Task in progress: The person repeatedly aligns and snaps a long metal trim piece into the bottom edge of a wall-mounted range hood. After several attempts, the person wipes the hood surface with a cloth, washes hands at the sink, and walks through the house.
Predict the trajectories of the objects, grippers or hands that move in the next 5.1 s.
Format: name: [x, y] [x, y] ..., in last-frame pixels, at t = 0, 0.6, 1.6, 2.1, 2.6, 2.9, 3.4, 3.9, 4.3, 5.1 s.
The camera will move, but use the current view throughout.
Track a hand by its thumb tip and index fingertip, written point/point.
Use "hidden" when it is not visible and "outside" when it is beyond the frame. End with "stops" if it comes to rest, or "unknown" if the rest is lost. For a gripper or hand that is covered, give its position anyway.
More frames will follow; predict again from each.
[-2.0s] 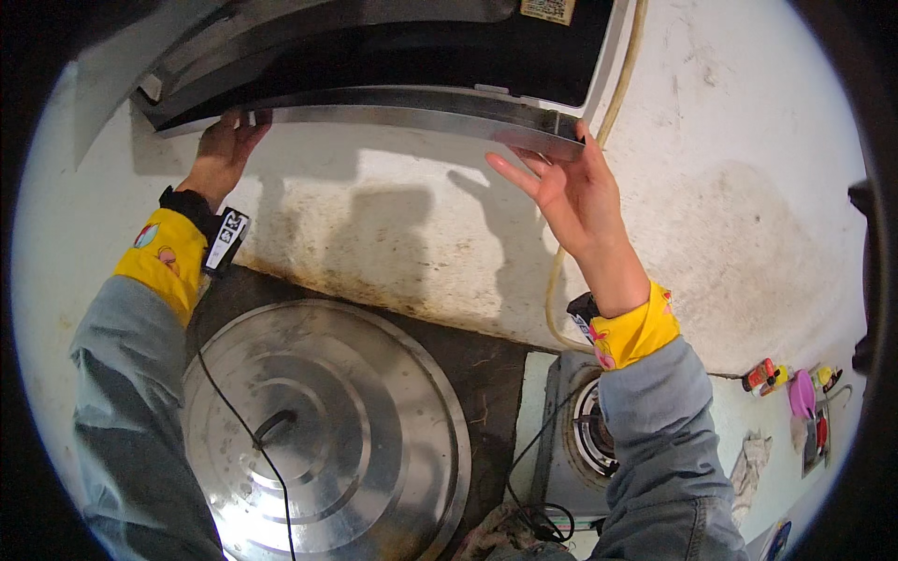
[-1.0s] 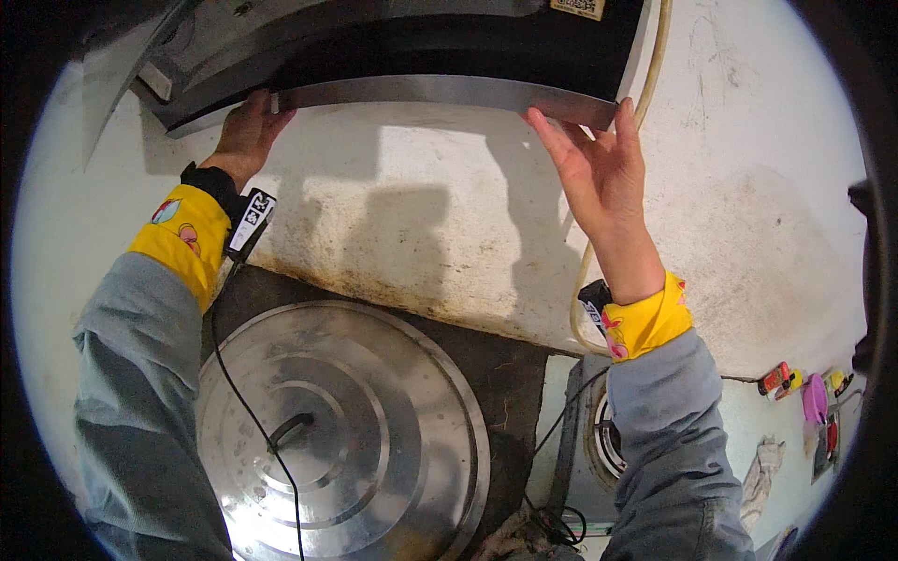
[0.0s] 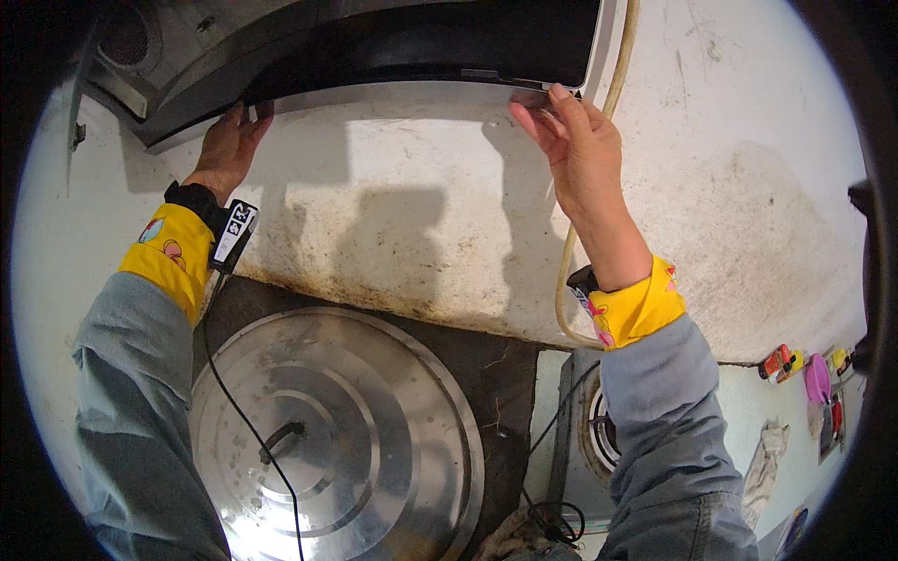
long stainless steel trim piece: [365, 93] [351, 105] [367, 105] [357, 100] [360, 89] [371, 81] [370, 63] [352, 66] [342, 71] [354, 77]
left hand: [251, 116]/[258, 100] [257, 109]/[269, 105] [285, 106]/[294, 110] [270, 99]/[280, 103] [279, 116]/[284, 107] [241, 96]/[251, 92] [245, 85]/[261, 78] [278, 100]/[268, 91] [262, 83]/[278, 83] [268, 95]/[275, 96]
right hand: [554, 88]/[545, 84] [573, 106]/[552, 99] [615, 118]/[592, 106] [598, 115]/[576, 104] [590, 99]/[573, 99] [582, 74]/[564, 77] [586, 58]/[562, 63] [583, 56]/[559, 64] [583, 63]/[564, 72] [592, 89]/[571, 88]

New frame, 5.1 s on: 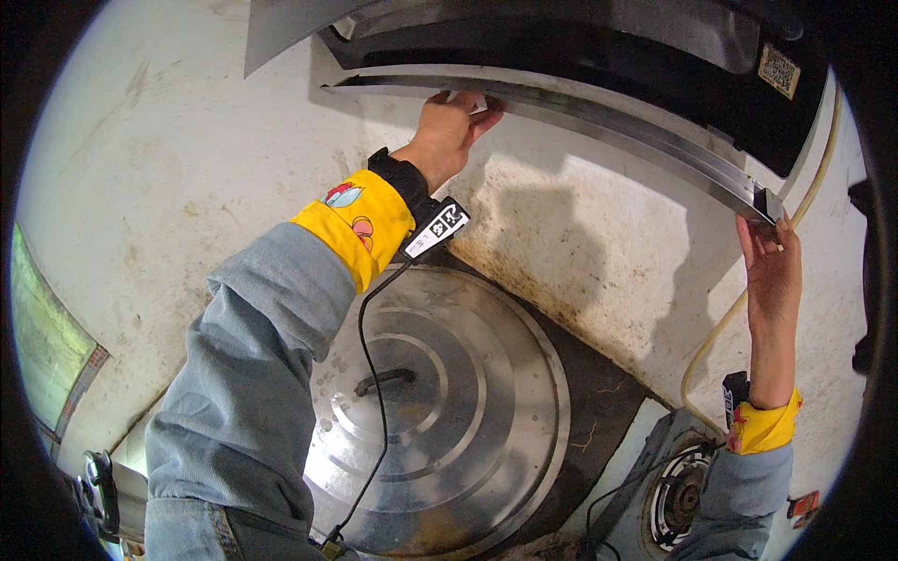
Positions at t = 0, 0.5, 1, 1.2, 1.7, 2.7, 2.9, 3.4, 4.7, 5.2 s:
long stainless steel trim piece: [575, 114] [584, 98] [589, 92] [591, 91] [546, 116] [486, 150] [470, 182] [538, 219] [564, 270] [565, 268]
left hand: [474, 92]/[481, 94] [482, 80]/[490, 78] [488, 90]/[499, 78] [492, 97]/[496, 86] [488, 99]/[492, 104] [412, 171]/[441, 187] [409, 186]/[444, 195] [503, 183]/[499, 189] [512, 229]/[507, 211] unknown
right hand: [782, 221]/[765, 204] [797, 213]/[778, 202] [808, 212]/[789, 197] [801, 219]/[782, 202] [786, 271]/[767, 246] [799, 367]/[772, 356] [784, 378]/[763, 366] [742, 193]/[744, 189] [742, 62]/[743, 85] [755, 71]/[758, 89]

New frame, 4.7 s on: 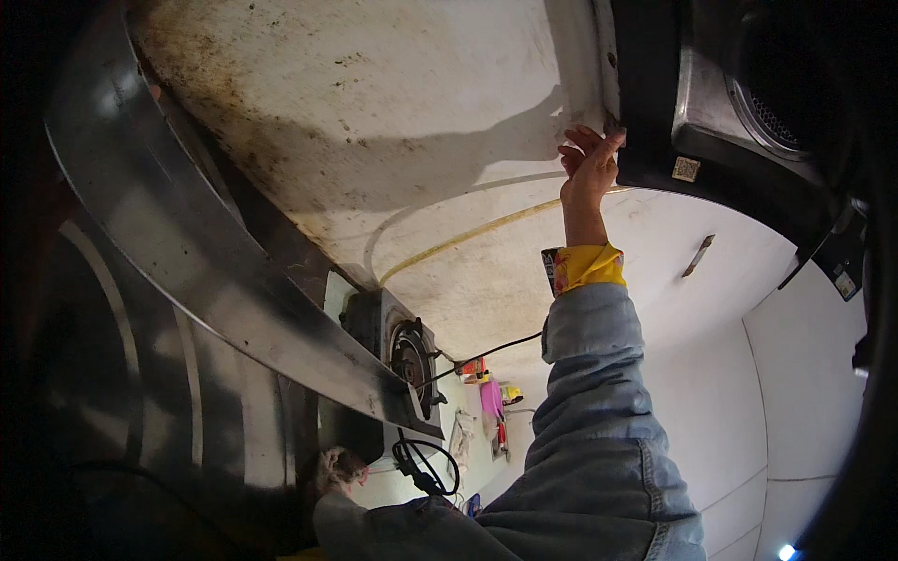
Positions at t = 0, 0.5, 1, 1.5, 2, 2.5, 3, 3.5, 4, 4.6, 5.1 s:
long stainless steel trim piece: [168, 231] [171, 227] [173, 222] [147, 184] [343, 91] [606, 25] [577, 23] [563, 15] [582, 24] [614, 66] [630, 100]
right hand: [622, 135]/[579, 128] [612, 143]/[581, 140] [611, 137]/[585, 140] [618, 145]/[597, 128] [596, 179]/[563, 166] [607, 230]/[579, 206] [586, 218]/[578, 210] [586, 201]/[578, 191] [598, 194]/[591, 168] [626, 220]/[611, 192] [634, 219]/[630, 209]

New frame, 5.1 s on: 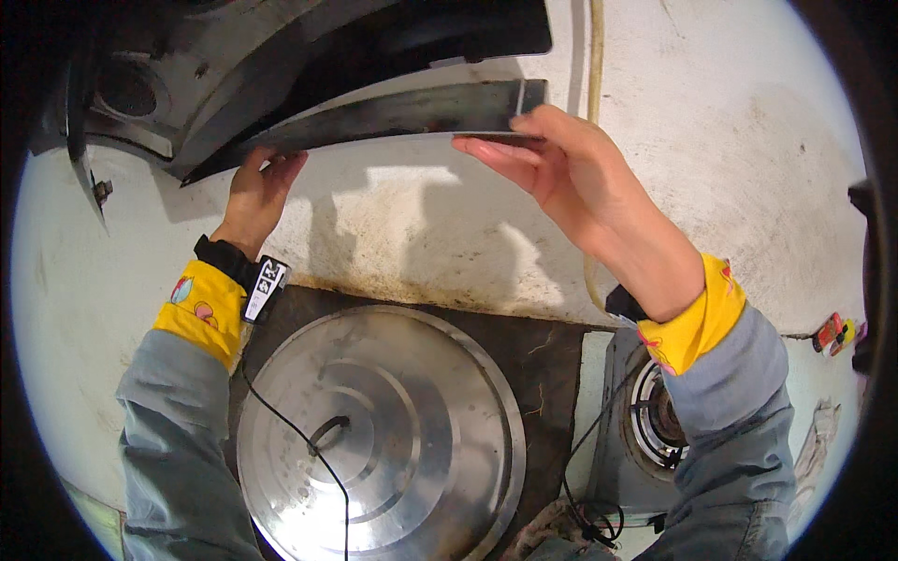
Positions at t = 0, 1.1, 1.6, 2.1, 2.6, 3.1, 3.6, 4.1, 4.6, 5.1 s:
long stainless steel trim piece: [358, 121] [328, 109] [324, 118] [343, 113] [332, 104] [331, 108] [331, 112] [341, 112] [344, 108] [358, 96]
left hand: [286, 160]/[286, 151] [271, 119]/[281, 119] [306, 121]/[309, 122] [307, 113]/[315, 120] [285, 112]/[294, 106] [272, 121]/[281, 118] [277, 128]/[288, 127] [262, 130]/[278, 126] [265, 136]/[277, 132] [298, 124]/[306, 126]
right hand: [529, 104]/[502, 116] [513, 42]/[488, 56] [550, 51]/[524, 62] [583, 54]/[549, 67] [525, 39]/[493, 58] [503, 48]/[476, 70] [484, 44]/[469, 65] [456, 59]/[474, 60] [455, 60]/[470, 57] [519, 66]/[538, 58]

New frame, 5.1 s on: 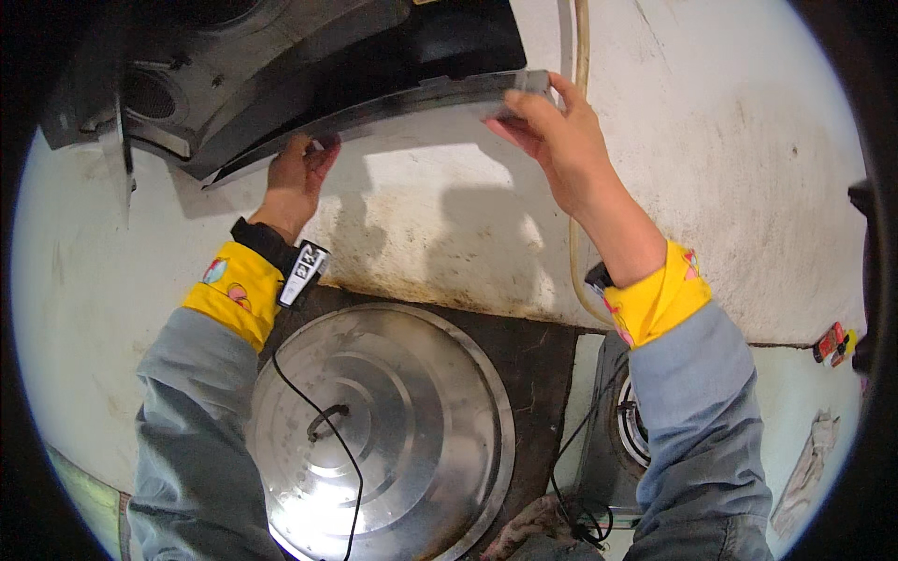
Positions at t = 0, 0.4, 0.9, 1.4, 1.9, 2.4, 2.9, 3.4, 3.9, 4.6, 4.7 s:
long stainless steel trim piece: [365, 114] [364, 129] [366, 115] [355, 121] [357, 125] [355, 126] [324, 117] [313, 127] [314, 125] [344, 123] [348, 128]
left hand: [307, 134]/[315, 135] [312, 158]/[323, 150] [312, 148]/[319, 146] [306, 137]/[303, 137] [306, 134]/[309, 134] [308, 135]/[312, 135] [301, 143]/[298, 120] [295, 142]/[283, 115] [308, 161]/[304, 123] [328, 143]/[316, 147] [325, 141]/[312, 155]
right hand: [515, 97]/[538, 80] [500, 110]/[525, 81] [511, 97]/[533, 74] [523, 81]/[517, 82] [529, 74]/[515, 85] [534, 75]/[520, 85] [499, 70]/[484, 76] [507, 71]/[489, 78] [500, 67]/[488, 75] [522, 108]/[536, 83] [523, 113]/[537, 86]

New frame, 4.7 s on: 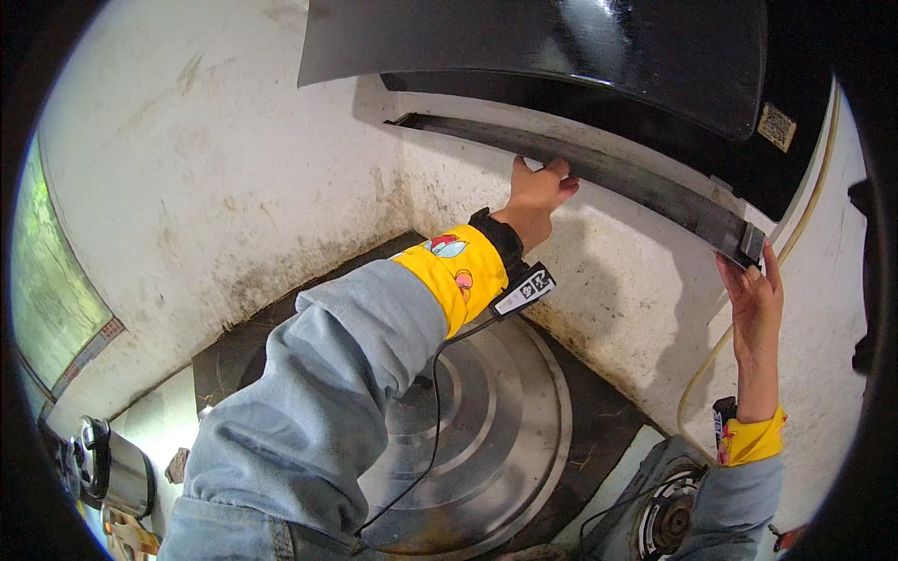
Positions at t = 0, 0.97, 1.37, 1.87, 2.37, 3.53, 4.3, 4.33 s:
long stainless steel trim piece: [596, 167] [576, 152] [578, 150] [579, 160] [592, 148] [599, 149] [611, 160] [611, 159]
left hand: [565, 163]/[530, 160] [545, 175]/[561, 156] [540, 181]/[563, 156] [553, 168]/[557, 148] [558, 171]/[568, 144] [559, 148]/[554, 128] [564, 155]/[566, 126] [565, 154]/[567, 125]
right hand: [751, 265]/[758, 235] [740, 283]/[737, 256] [738, 288]/[740, 258] [731, 297]/[735, 266] [758, 277]/[756, 248] [769, 270]/[762, 242] [783, 271]/[766, 251] [783, 269]/[765, 251]

